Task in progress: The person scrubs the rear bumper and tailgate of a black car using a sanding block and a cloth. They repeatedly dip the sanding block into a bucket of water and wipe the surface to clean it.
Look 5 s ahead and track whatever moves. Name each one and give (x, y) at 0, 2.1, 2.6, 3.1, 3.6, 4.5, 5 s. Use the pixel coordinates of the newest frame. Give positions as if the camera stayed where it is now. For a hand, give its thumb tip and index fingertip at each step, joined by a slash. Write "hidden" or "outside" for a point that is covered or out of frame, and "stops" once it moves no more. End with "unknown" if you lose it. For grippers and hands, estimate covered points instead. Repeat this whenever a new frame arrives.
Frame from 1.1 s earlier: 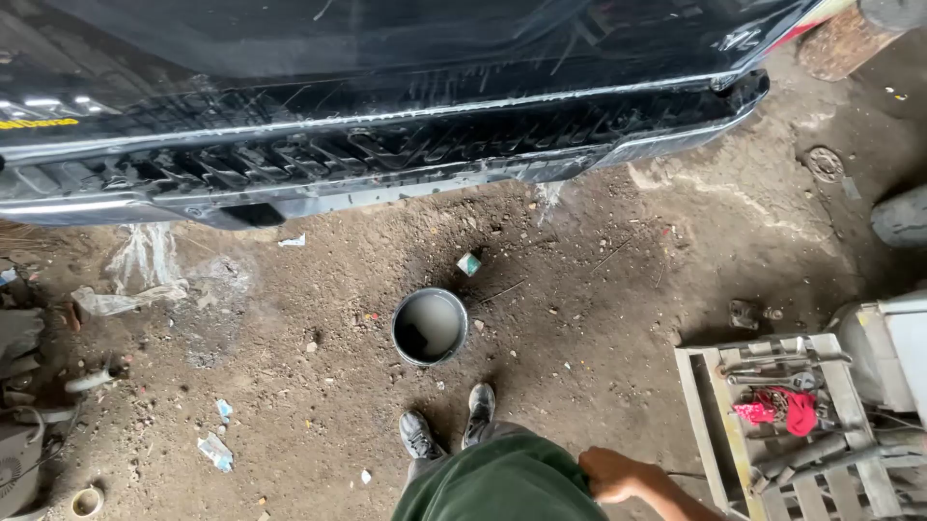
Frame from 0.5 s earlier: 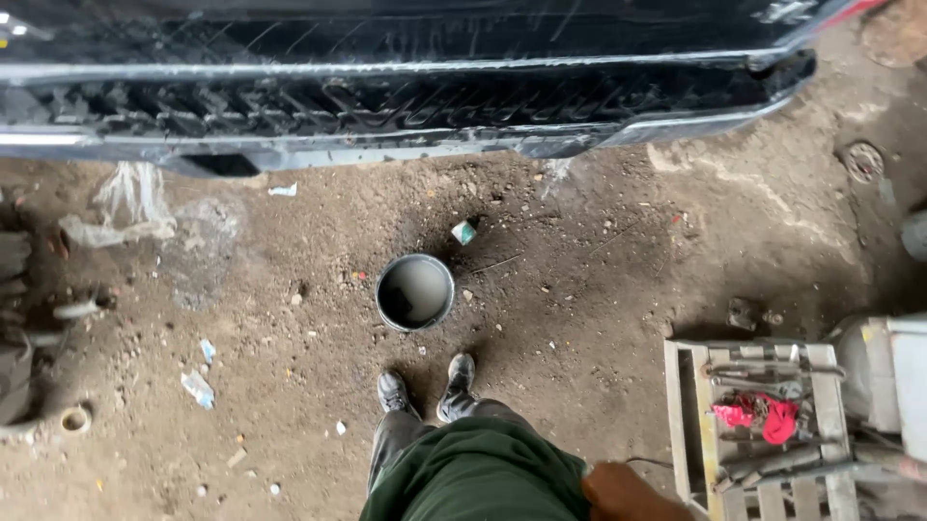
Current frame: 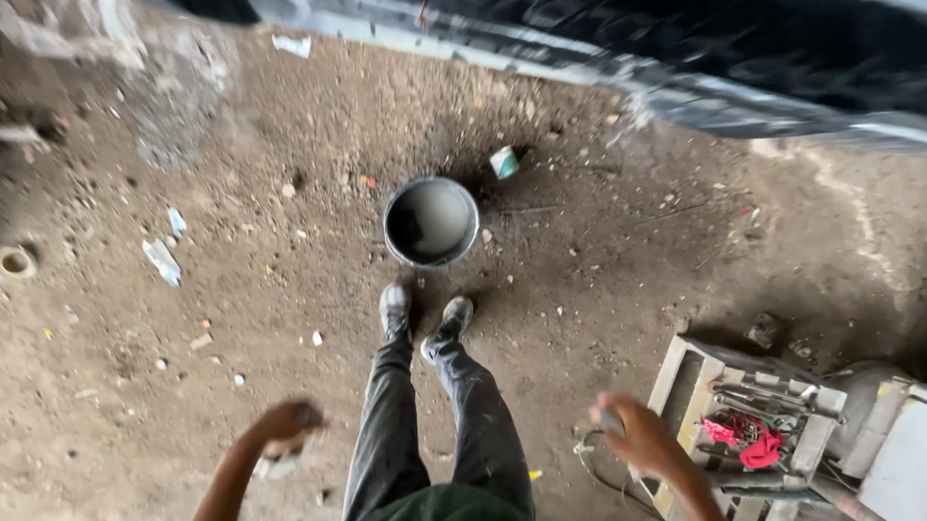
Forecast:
off-white cloth: (285, 452) hidden outside hidden outside outside outside
gray sanding block: (611, 421) (482, 308) (446, 273) (505, 208) (576, 101) hidden outside
right hand: (600, 430)/(598, 411) (485, 312)/(495, 294) (439, 278)/(462, 257) (489, 196)/(509, 223) unknown

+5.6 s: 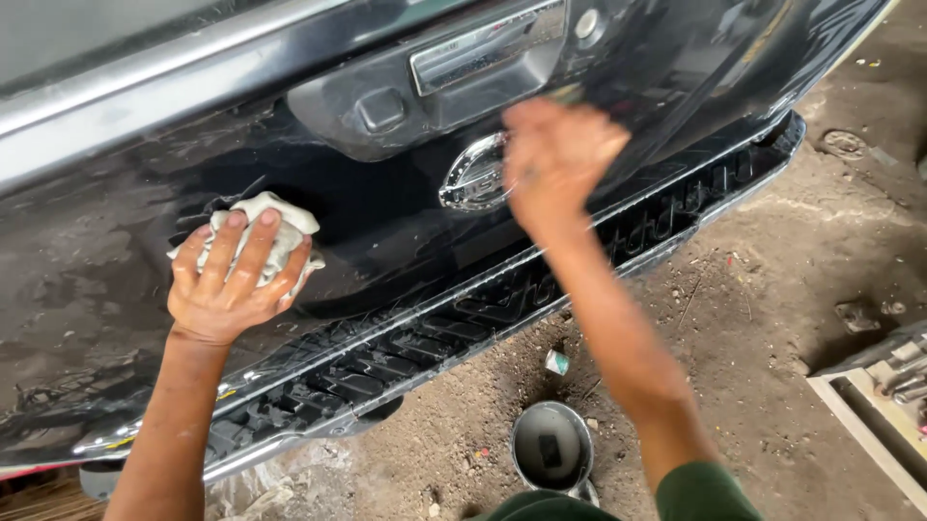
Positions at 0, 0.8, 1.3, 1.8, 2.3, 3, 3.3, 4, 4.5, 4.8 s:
off-white cloth: (255, 243) (242, 243) (214, 252) (209, 253) (217, 250) (215, 253) (215, 251) (212, 253) stops
gray sanding block: (574, 95) (523, 123) (404, 157) (424, 146) (344, 170) (320, 147) (319, 150) (413, 194) (404, 187) (398, 172)
left hand: (302, 258)/(302, 237) (294, 255)/(292, 238) (260, 263)/(262, 249) (258, 260)/(256, 247) (264, 258)/(263, 245) (264, 256)/(263, 246) (266, 259)/(263, 247) (261, 259)/(259, 244) stops
right hand: (526, 119)/(516, 117) (478, 147)/(461, 125) (402, 174)/(372, 147) (412, 174)/(380, 144) (321, 137)/(306, 112) (305, 119)/(288, 97) (305, 123)/(289, 99) (367, 184)/(387, 183) (372, 180)/(380, 155) (368, 154)/(367, 141)

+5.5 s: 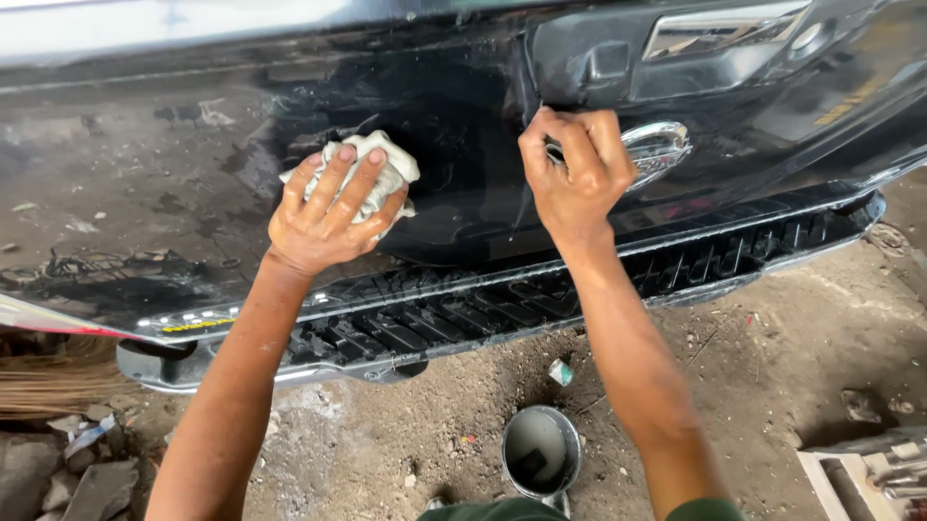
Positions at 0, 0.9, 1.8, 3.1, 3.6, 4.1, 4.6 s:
off-white cloth: (356, 177) (355, 180) (366, 190) (374, 196) (379, 185) (548, 172) (779, 146)
gray sanding block: (556, 149) (531, 96) (746, 126) (738, 159) (589, 212) (774, 494) (794, 454)
left hand: (396, 200)/(402, 187) (392, 207)/(400, 190) (403, 216)/(409, 196) (411, 222)/(418, 200) (416, 215)/(425, 197) (577, 175)/(581, 170) (803, 161)/(823, 155)
right hand: (537, 110)/(542, 111) (519, 89)/(522, 75) (728, 131)/(733, 134) (720, 125)/(735, 119) (588, 188)/(601, 179) (775, 471)/(780, 467) (779, 427)/(782, 428)

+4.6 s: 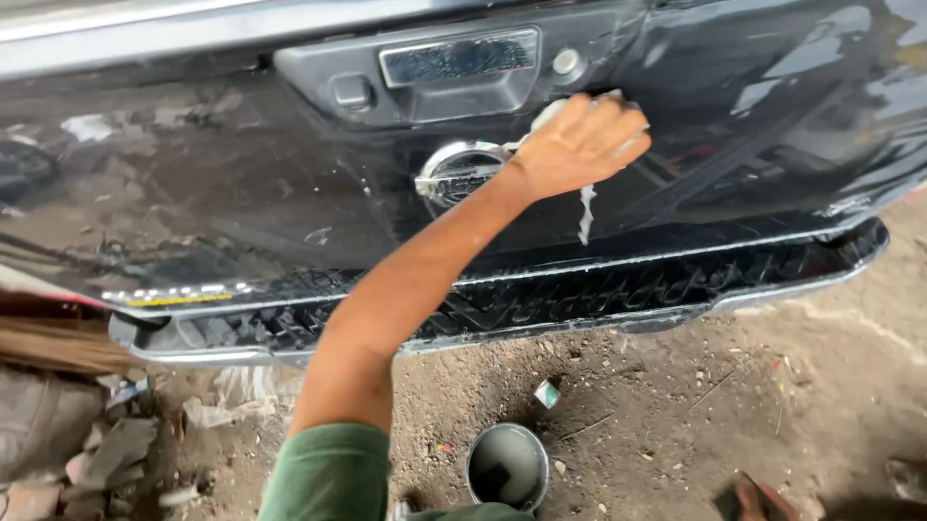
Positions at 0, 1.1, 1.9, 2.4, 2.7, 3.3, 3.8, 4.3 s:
off-white cloth: (572, 123) (393, 167) (485, 139) (626, 100) (426, 159) (156, 200) (190, 153) (154, 158)
gray sanding block: (744, 502) (639, 78) (599, 333) (595, 415) (571, 397) (556, 246) (483, 420) (472, 159)
left hand: (607, 140)/(620, 132) (426, 169)/(432, 163) (514, 163)/(522, 143) (649, 131)/(656, 118) (445, 179)/(461, 170) (205, 201)/(182, 187) (244, 160)/(218, 149) (213, 163)/(187, 152)
right hand: (730, 468)/(739, 470) (625, 50)/(658, 61) (593, 322)/(600, 328) (599, 404)/(609, 400) (572, 395)/(582, 394) (557, 255)/(572, 228) (488, 411)/(491, 396) (472, 161)/(485, 143)

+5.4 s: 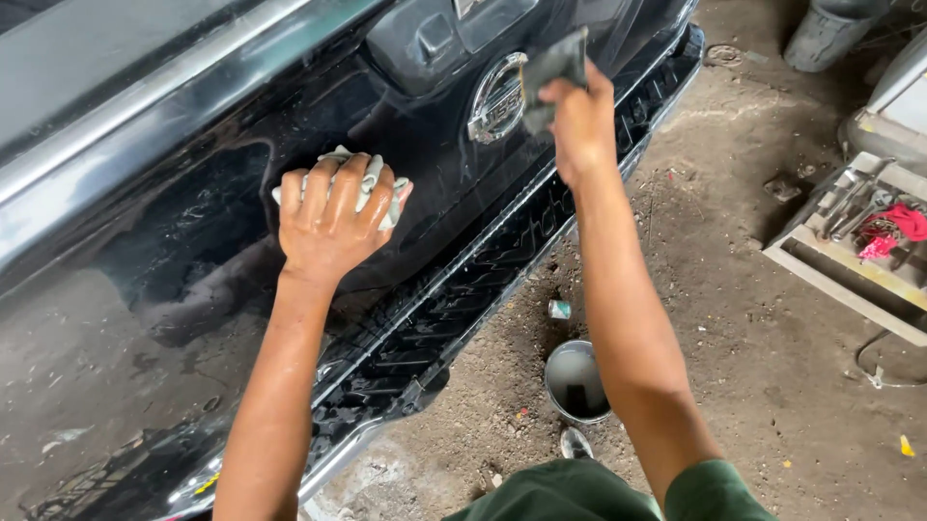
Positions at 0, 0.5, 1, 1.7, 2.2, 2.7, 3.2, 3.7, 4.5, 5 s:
off-white cloth: (352, 185) (303, 237) (319, 247) (325, 238) (329, 248) (333, 249) (333, 248) (385, 215) (564, 136) (533, 107)
gray sanding block: (553, 75) (536, 52) (499, 125) (526, 86) (510, 129) (513, 159) (514, 162) (520, 158) (640, 261) (649, 233)
left hand: (398, 183)/(384, 169) (344, 232)/(327, 217) (361, 241)/(344, 221) (370, 231)/(349, 217) (372, 242)/(351, 229) (372, 247)/(353, 234) (371, 248)/(354, 232) (417, 210)/(409, 200) (600, 136)/(597, 137) (557, 112)/(560, 99)
right hand: (546, 95)/(545, 67) (541, 52)/(537, 35) (500, 175)/(524, 99) (517, 133)/(542, 64) (507, 177)/(532, 104) (525, 204)/(535, 135) (524, 199)/(527, 135) (543, 174)/(528, 133) (639, 265)/(629, 245) (649, 240)/(641, 228)

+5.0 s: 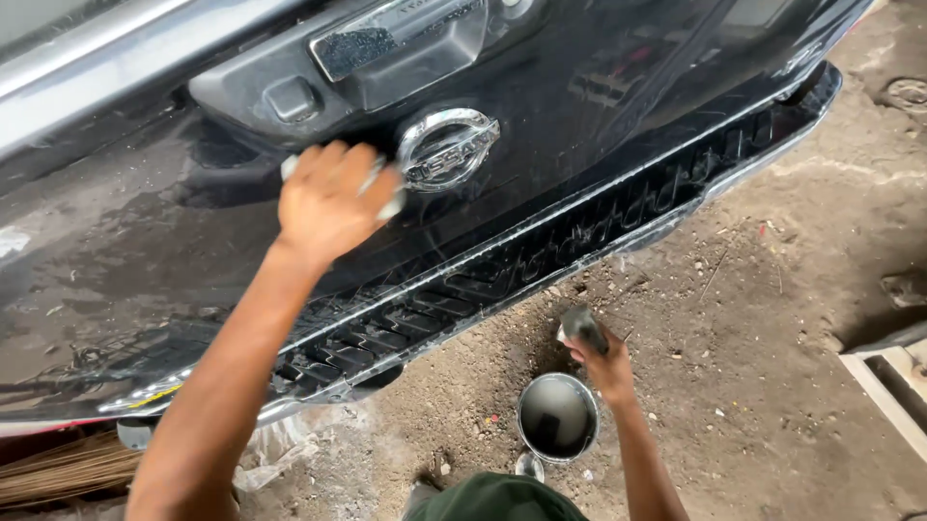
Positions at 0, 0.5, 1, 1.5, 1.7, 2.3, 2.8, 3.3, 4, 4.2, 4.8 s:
off-white cloth: (348, 182) (457, 112) (197, 248) (144, 265) (132, 265) (127, 265) (116, 277) outside outside outside outside
gray sanding block: (582, 331) (577, 405) (566, 216) (390, 150) (524, 97) (313, 182) (323, 159) (298, 200) (271, 172) (170, 227) (224, 178)
left hand: (393, 192)/(391, 180) (511, 127)/(511, 120) (243, 229)/(213, 250) (189, 259)/(164, 253) (182, 260)/(154, 252) (176, 262)/(145, 255) (164, 270)/(134, 263) (50, 320)/(1, 317) outside outside outside
right hand: (576, 340)/(579, 321) (573, 407)/(590, 400) (567, 230)/(558, 190) (419, 176)/(385, 127) (508, 125)/(495, 87) (337, 226)/(288, 179) (324, 208)/(271, 168) (304, 240)/(258, 184) (277, 217)/(247, 162) (227, 259)/(173, 201) (218, 210)/(224, 170)

